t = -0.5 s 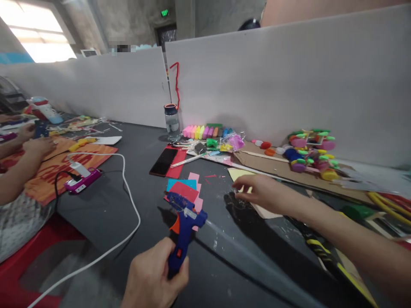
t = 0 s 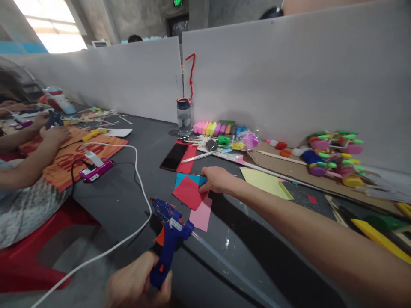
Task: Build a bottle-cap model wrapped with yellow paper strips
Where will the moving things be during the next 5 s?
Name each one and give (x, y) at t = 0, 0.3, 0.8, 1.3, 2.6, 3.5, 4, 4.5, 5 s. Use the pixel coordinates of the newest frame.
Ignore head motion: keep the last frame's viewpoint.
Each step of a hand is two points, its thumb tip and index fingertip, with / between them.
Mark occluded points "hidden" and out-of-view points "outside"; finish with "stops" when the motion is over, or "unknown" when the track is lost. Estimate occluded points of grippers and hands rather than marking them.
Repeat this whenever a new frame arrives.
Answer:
blue hot glue gun: (172, 229) (166, 220) (173, 203) (175, 206) (198, 200) stops
red paper square: (189, 192) (178, 190) (166, 187) stops
short yellow paper strip: (280, 209) (280, 209) (280, 209) (280, 209) (280, 209) (280, 209) (280, 209) (273, 211) (261, 223)
left hand: (160, 266)/(157, 276) (154, 254)/(151, 263) (168, 230)/(162, 238) (168, 229)/(160, 234) (271, 210)/(267, 202) (265, 206)/(259, 198) (286, 202)/(285, 205) (280, 219)/(284, 231) (260, 199)/(259, 215)
right hand: (200, 184)/(202, 178) (188, 188)/(191, 186) (206, 172)/(210, 172) (272, 203)/(269, 200) (368, 277)/(353, 274) (369, 280)/(350, 274) (365, 281)/(350, 274) (274, 214)/(277, 208) (286, 198)/(290, 198)

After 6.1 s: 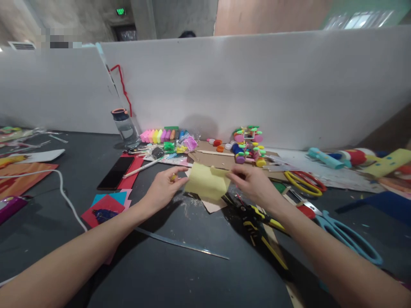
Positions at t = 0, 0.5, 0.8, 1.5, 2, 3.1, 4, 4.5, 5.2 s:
yellow paper sheet: (207, 182) (215, 157) stops
beige paper sheet: (215, 204) (215, 204) (215, 204) (215, 204) (205, 198) (208, 176) (206, 186) (207, 189) (210, 187)
short yellow paper strip: (173, 178) (179, 177) (184, 174) hidden hidden (170, 166) (180, 172) (181, 173) (183, 183)
left hand: (188, 178)/(190, 172) (191, 178)/(189, 178) (190, 178)/(188, 173) (188, 171)/(184, 166) (191, 174)/(188, 171) (186, 167)/(185, 166) (195, 175)/(192, 181) (195, 177)/(194, 177) (197, 190)/(194, 191)
right hand: (227, 172)/(232, 179) (225, 146)/(228, 141) (228, 168)/(231, 164) (237, 196)/(239, 199) (232, 198)/(236, 201) (213, 174)/(217, 176) (207, 185)/(213, 186) (206, 191)/(210, 190) (213, 189)/(216, 189)

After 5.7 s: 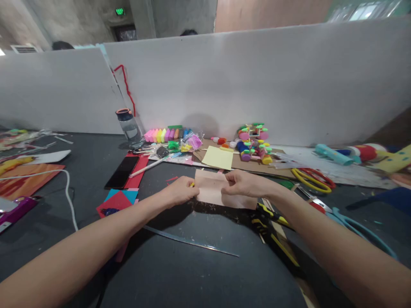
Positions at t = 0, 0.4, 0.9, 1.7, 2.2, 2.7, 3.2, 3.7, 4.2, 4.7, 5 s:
beige paper sheet: (218, 188) (218, 187) (218, 186) (208, 177) (207, 177) (208, 178) (206, 177) (206, 172) (218, 155) (222, 158) (222, 158)
black and yellow snips: (263, 215) (263, 215) (263, 215) (263, 215) (263, 215) (263, 215) (263, 215) (263, 215) (263, 215) (264, 222) (269, 227)
left hand: (205, 191)/(203, 189) (202, 186)/(200, 187) (200, 181)/(199, 185) (211, 179)/(208, 187) (215, 183)/(218, 178) (216, 186)/(217, 179) (213, 185)/(212, 171) (203, 170)/(204, 174) (195, 169)/(195, 173) (211, 183)/(212, 186) (215, 188)/(214, 189)
right hand: (218, 191)/(220, 189) (219, 190)/(223, 190) (219, 190)/(221, 190) (216, 181)/(218, 185) (216, 184)/(217, 188) (213, 182)/(219, 189) (213, 180)/(217, 187) (218, 177)/(220, 178) (230, 154)/(233, 149) (272, 245)/(276, 226) (274, 238)/(272, 221)

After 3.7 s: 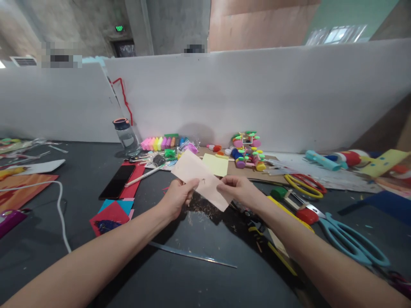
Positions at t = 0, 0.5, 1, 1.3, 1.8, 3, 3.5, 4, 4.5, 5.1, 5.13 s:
beige paper sheet: (202, 180) (213, 162) stops
black and yellow snips: (257, 225) (257, 225) (258, 229) (263, 233) (245, 201) (236, 180) stops
yellow utility knife: (289, 211) (289, 211) (289, 211) (289, 211) (289, 211) (277, 212) stops
red and green bottle-cap model: (294, 203) (294, 203) (294, 203) (294, 203) (294, 203) (294, 203) (294, 203) (294, 203) (311, 208) (243, 236) (238, 238)
left hand: (199, 178)/(200, 182) (191, 177)/(192, 180) (207, 190)/(208, 193) (211, 196)/(210, 197) (207, 190)/(207, 191) (202, 181)/(201, 177) (211, 191)/(210, 183) (232, 198)/(229, 190) (233, 206)/(239, 202) (215, 232)/(215, 209) (213, 235)/(214, 213)
right hand: (214, 184)/(216, 185) (225, 161)/(228, 156) (269, 253)/(272, 233) (270, 246)/(268, 228) (246, 209)/(250, 195) (265, 206)/(264, 203) (277, 215)/(290, 217) (296, 211)/(304, 210) (301, 211)/(309, 207) (246, 238)/(245, 227) (242, 241)/(241, 229)

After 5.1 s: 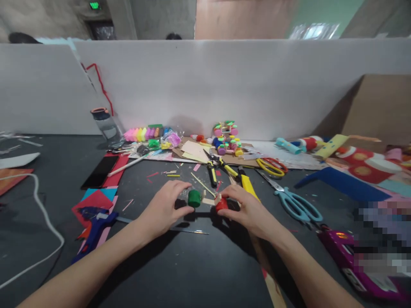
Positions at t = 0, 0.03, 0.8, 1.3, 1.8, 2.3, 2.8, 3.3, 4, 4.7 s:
red and green bottle-cap model: (207, 201) (205, 203) (195, 214) (198, 213) (194, 256) (194, 231) (191, 213) (199, 217) (191, 235) (191, 236)
left hand: (192, 206)/(192, 187) (190, 209)/(191, 191) (189, 218)/(190, 210) (190, 225)/(191, 206) (194, 217)/(206, 229) (189, 209)/(193, 204) (183, 208)/(178, 194) (179, 203)/(197, 217) (199, 224)/(202, 231) (199, 227)/(198, 244)
right hand: (217, 209)/(217, 201) (214, 212)/(214, 203) (199, 213)/(199, 212) (209, 210)/(204, 201) (206, 226)/(197, 215) (202, 206)/(195, 198) (200, 229)/(196, 204) (214, 205)/(205, 189) (193, 226)/(189, 211) (192, 222)/(188, 223)

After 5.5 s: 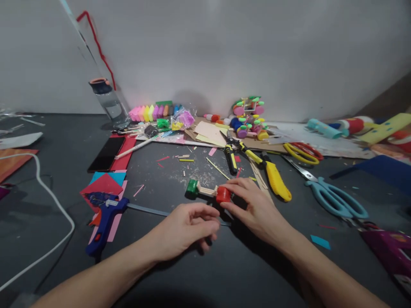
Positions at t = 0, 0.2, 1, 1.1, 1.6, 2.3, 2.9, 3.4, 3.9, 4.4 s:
red and green bottle-cap model: (207, 192) (208, 193) (207, 194) (207, 196) (210, 200) stops
left hand: (225, 222)/(223, 216) (199, 195)/(200, 196) (192, 196)/(196, 185) (193, 199)/(196, 189) (188, 184)/(194, 182) (198, 206)/(201, 192) (191, 187)/(194, 179) (186, 190)/(199, 182) (184, 184)/(197, 179) (188, 185)/(200, 178)
right hand: (222, 200)/(220, 192) (222, 202)/(219, 192) (221, 202)/(218, 194) (221, 203)/(218, 192) (245, 183)/(246, 196) (225, 202)/(225, 191) (254, 177)/(251, 188) (249, 178)/(248, 186) (244, 179)/(243, 187) (243, 177)/(242, 179)

